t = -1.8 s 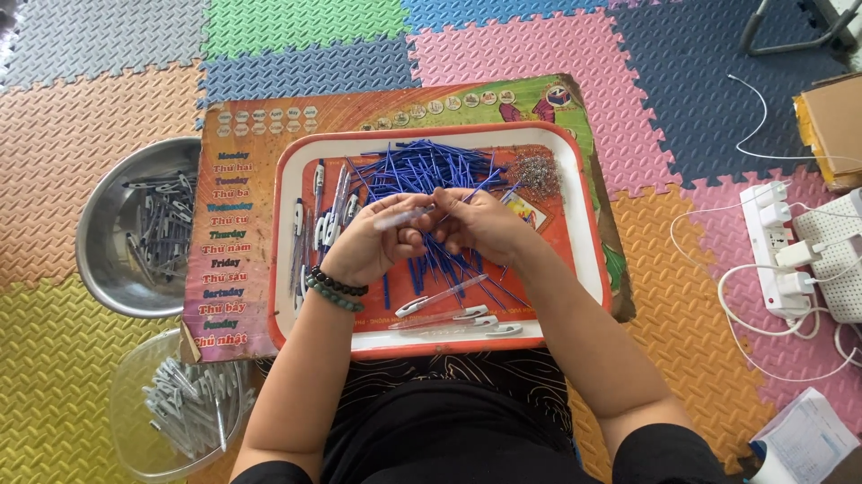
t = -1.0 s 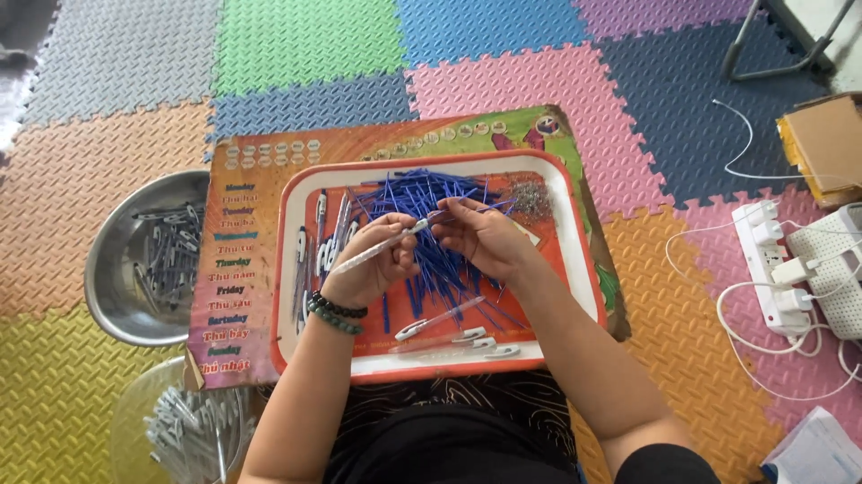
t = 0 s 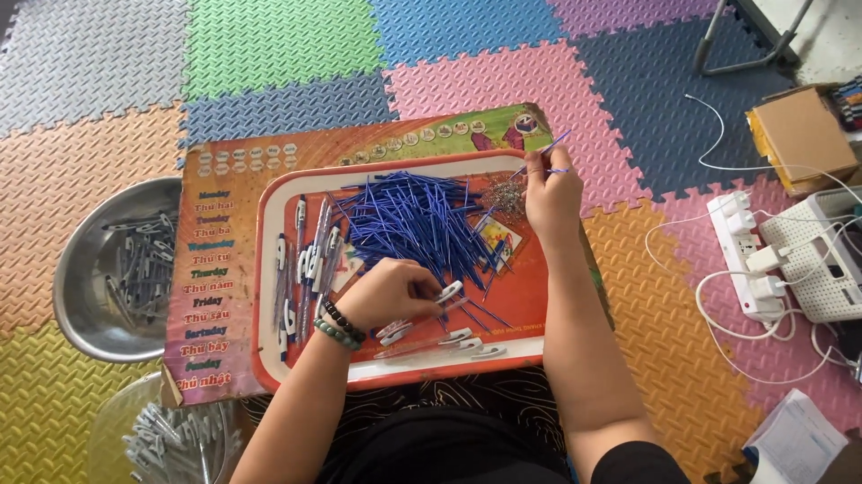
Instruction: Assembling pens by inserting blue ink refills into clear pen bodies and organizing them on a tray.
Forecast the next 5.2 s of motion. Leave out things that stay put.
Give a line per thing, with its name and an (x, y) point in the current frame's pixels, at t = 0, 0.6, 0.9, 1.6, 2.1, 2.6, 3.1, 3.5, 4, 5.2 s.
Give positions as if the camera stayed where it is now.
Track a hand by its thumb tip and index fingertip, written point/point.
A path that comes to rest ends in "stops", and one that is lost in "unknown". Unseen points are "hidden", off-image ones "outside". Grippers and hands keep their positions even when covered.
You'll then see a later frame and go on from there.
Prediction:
clear pen body with white clip: hidden (331, 254) (333, 252) (339, 246) (383, 225) (405, 242) (406, 242) (405, 242) (405, 241) (424, 272)
thin blue ink refill: (555, 171) (473, 184) (469, 173) (469, 174) (474, 194) (466, 202) (458, 223) (453, 228) (447, 244) (534, 187)
left hand: (439, 314)/(437, 296) (321, 230)/(310, 226) (336, 236)/(331, 232) (344, 240)/(328, 240) (383, 206)/(387, 193) (400, 227)/(397, 197) (401, 235)/(396, 194) (403, 236)/(396, 194) (406, 235)/(395, 195) (421, 267)/(432, 229)
right hand: (533, 149)/(535, 163) (456, 222)/(457, 203) (456, 209)/(452, 207) (448, 204)/(452, 212) (435, 216)/(434, 209) (423, 216)/(431, 209) (410, 229)/(419, 220) (406, 231)/(415, 224) (404, 235)/(409, 232) (493, 162)/(478, 163)

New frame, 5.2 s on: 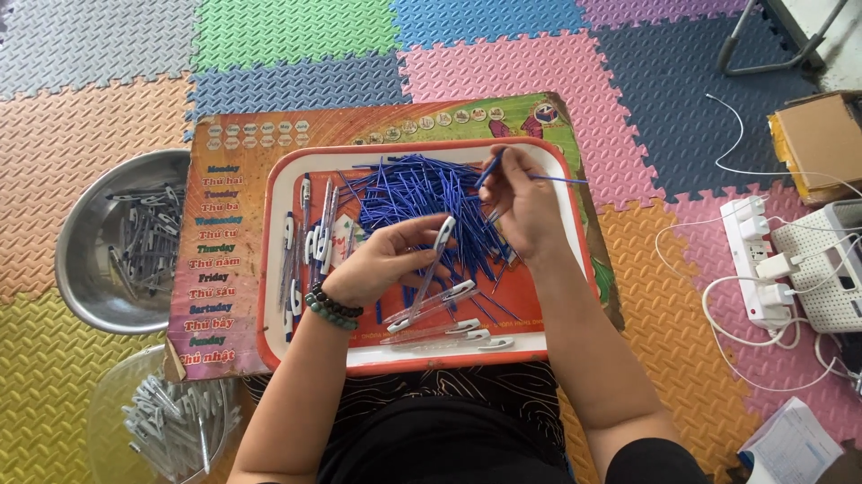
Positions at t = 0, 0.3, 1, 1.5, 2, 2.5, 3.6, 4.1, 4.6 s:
clear pen body with white clip: (434, 261) (418, 252) (403, 250) (408, 254) (428, 295) (430, 308) stops
clear pen body with white clip: hidden hidden hidden hidden hidden hidden (301, 180) (406, 222) (423, 224)
thin blue ink refill: (552, 179) (496, 188) hidden hidden hidden hidden (516, 141) (515, 153) (471, 186)
left hand: (431, 255)/(444, 217) (415, 234)/(425, 202) (408, 229)/(427, 211) (411, 236)/(416, 201) (442, 293)/(443, 274) (330, 211)/(329, 202) (312, 174)/(314, 174) (403, 210)/(401, 181) (423, 225)/(416, 181)
right hand: (511, 150)/(495, 150) (444, 203)/(446, 194) (441, 198)/(432, 207) (501, 165)/(507, 166) (526, 170)/(532, 166) (471, 185)/(470, 178) (514, 142)/(498, 144) (488, 163)/(490, 159) (429, 205)/(440, 197)

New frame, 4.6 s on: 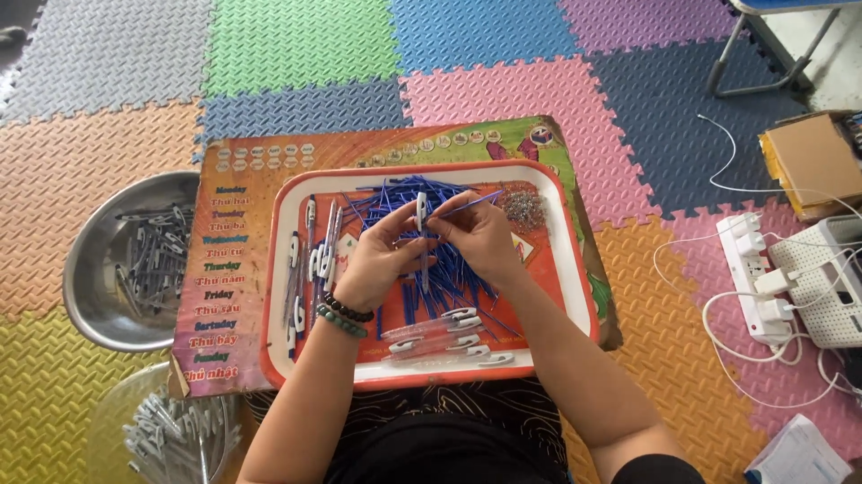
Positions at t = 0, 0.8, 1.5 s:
thin blue ink refill: (469, 204) (468, 223) (495, 197)
left hand: (423, 242)/(416, 200) (422, 241)/(410, 201) (432, 255)/(431, 216)
right hand: (428, 222)/(438, 215) (422, 221)/(430, 221) (458, 191)/(451, 196)

